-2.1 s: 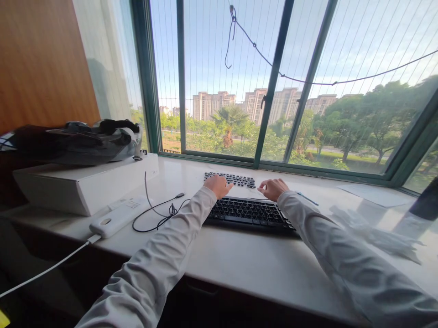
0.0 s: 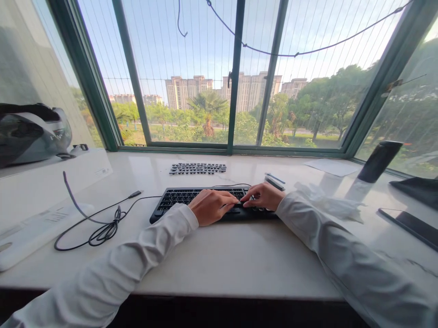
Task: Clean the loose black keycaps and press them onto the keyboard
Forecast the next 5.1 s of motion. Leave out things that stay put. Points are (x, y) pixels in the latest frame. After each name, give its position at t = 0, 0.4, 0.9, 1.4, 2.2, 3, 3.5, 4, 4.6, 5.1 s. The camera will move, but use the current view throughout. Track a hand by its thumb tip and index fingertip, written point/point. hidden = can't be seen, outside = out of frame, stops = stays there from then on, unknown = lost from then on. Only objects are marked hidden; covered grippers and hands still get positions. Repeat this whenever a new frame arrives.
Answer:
left hand: (234, 206)/(242, 205) (233, 208)/(240, 206) (233, 209)/(241, 207) (232, 209)/(240, 206) (233, 210)/(240, 206) (238, 211)/(237, 211) (234, 203)/(231, 207) (233, 204)/(227, 210) (215, 189)/(210, 193) (213, 185)/(209, 190)
right hand: (244, 206)/(241, 201) (244, 207)/(241, 201) (245, 207)/(241, 202) (244, 206)/(241, 201) (243, 206)/(241, 202) (248, 207)/(246, 212) (255, 204)/(246, 210) (254, 195)/(245, 200) (222, 177)/(225, 175) (213, 174)/(215, 172)

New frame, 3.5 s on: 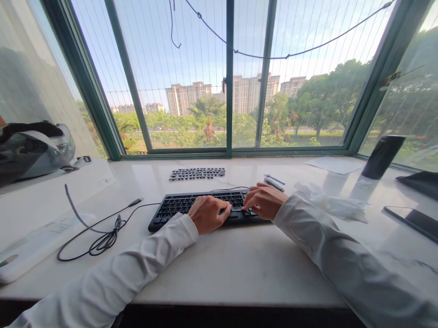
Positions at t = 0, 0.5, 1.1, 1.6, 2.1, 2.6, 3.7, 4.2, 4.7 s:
small black keycap: hidden hidden hidden (208, 177) (211, 177) (224, 192) (221, 207) (220, 209) (221, 212)
left hand: (231, 208)/(229, 211) (230, 209)/(225, 215) (212, 194)/(207, 198) (210, 191)/(207, 195) (208, 189)/(204, 194) (212, 191)/(206, 198) (215, 195)/(209, 201) (222, 206)/(221, 210) (224, 212)/(225, 213)
right hand: (252, 207)/(244, 214) (251, 198)/(242, 204) (221, 181)/(223, 179) (212, 178)/(214, 176) (217, 177)/(219, 177) (231, 198)/(231, 195) (229, 210)/(224, 207) (231, 210)/(229, 213) (232, 215)/(232, 217)

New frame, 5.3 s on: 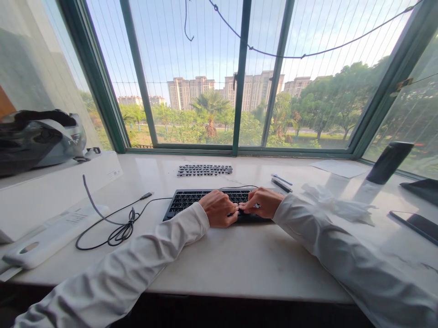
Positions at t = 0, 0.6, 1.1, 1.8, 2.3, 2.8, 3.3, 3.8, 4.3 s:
left hand: (239, 213)/(233, 213) (238, 210)/(234, 213) (238, 207)/(233, 211) (234, 195)/(224, 202) (231, 194)/(223, 200) (225, 189)/(216, 194) (212, 185)/(207, 189) (212, 182)/(207, 187) (216, 182)/(211, 187)
right hand: (245, 211)/(243, 213) (244, 212)/(245, 216) (245, 209)/(240, 209) (245, 204)/(240, 206) (245, 203)/(240, 205) (246, 198)/(243, 199) (228, 180)/(231, 180) (216, 174)/(218, 173) (221, 174)/(223, 172)

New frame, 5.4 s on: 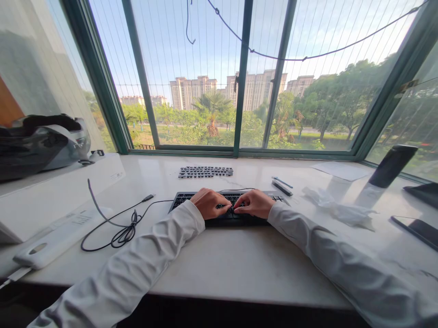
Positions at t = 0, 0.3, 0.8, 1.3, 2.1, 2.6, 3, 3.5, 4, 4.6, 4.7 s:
small black keycap: hidden hidden hidden hidden hidden hidden hidden hidden (213, 177) (232, 189) (234, 191)
left hand: (229, 206)/(232, 207) (229, 210)/(234, 213) (229, 211)/(233, 214) (230, 212)/(230, 213) (225, 198)/(223, 201) (226, 197)/(222, 200) (225, 188)/(217, 197) (207, 187)/(202, 191) (209, 186)/(204, 190) (214, 188)/(207, 193) (217, 189)/(209, 196)
right hand: (234, 212)/(235, 209) (235, 211)/(235, 208) (234, 211)/(234, 209) (235, 211)/(234, 210) (237, 207)/(237, 208) (236, 202)/(237, 203) (238, 190)/(239, 191) (217, 176)/(219, 176) (213, 176)/(215, 175) (234, 189)/(235, 188) (237, 193)/(238, 192)

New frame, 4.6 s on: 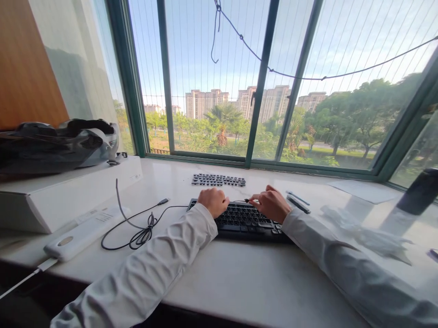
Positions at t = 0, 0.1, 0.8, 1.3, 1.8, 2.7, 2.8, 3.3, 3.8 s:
small black keycap: (247, 200) (250, 203) (246, 212) (248, 211) (250, 209) (249, 204) (250, 205) (251, 204) (247, 211)
left hand: (230, 198)/(221, 202) (233, 200)/(223, 206) (248, 216)/(247, 211) (249, 216)/(249, 210) (245, 213)/(244, 207) (252, 204)/(248, 202) (253, 204)/(247, 203) (252, 206)/(249, 203) (249, 216)/(250, 208)
right hand: (249, 201)/(250, 200) (253, 205)/(253, 205) (251, 215)/(248, 214) (254, 215)/(250, 214) (254, 211)/(252, 210) (255, 209)/(252, 203) (255, 209)/(252, 203) (255, 209)/(254, 200) (250, 215)/(249, 208)

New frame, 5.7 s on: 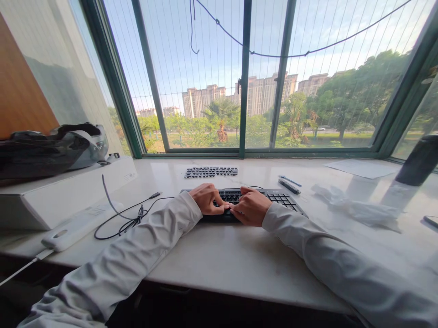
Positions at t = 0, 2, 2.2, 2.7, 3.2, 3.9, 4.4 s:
right hand: (232, 211)/(240, 215) (232, 208)/(236, 212) (233, 202)/(232, 203) (235, 207)/(235, 210) (235, 207)/(240, 213) (236, 199)/(240, 203) (236, 197)/(241, 202)

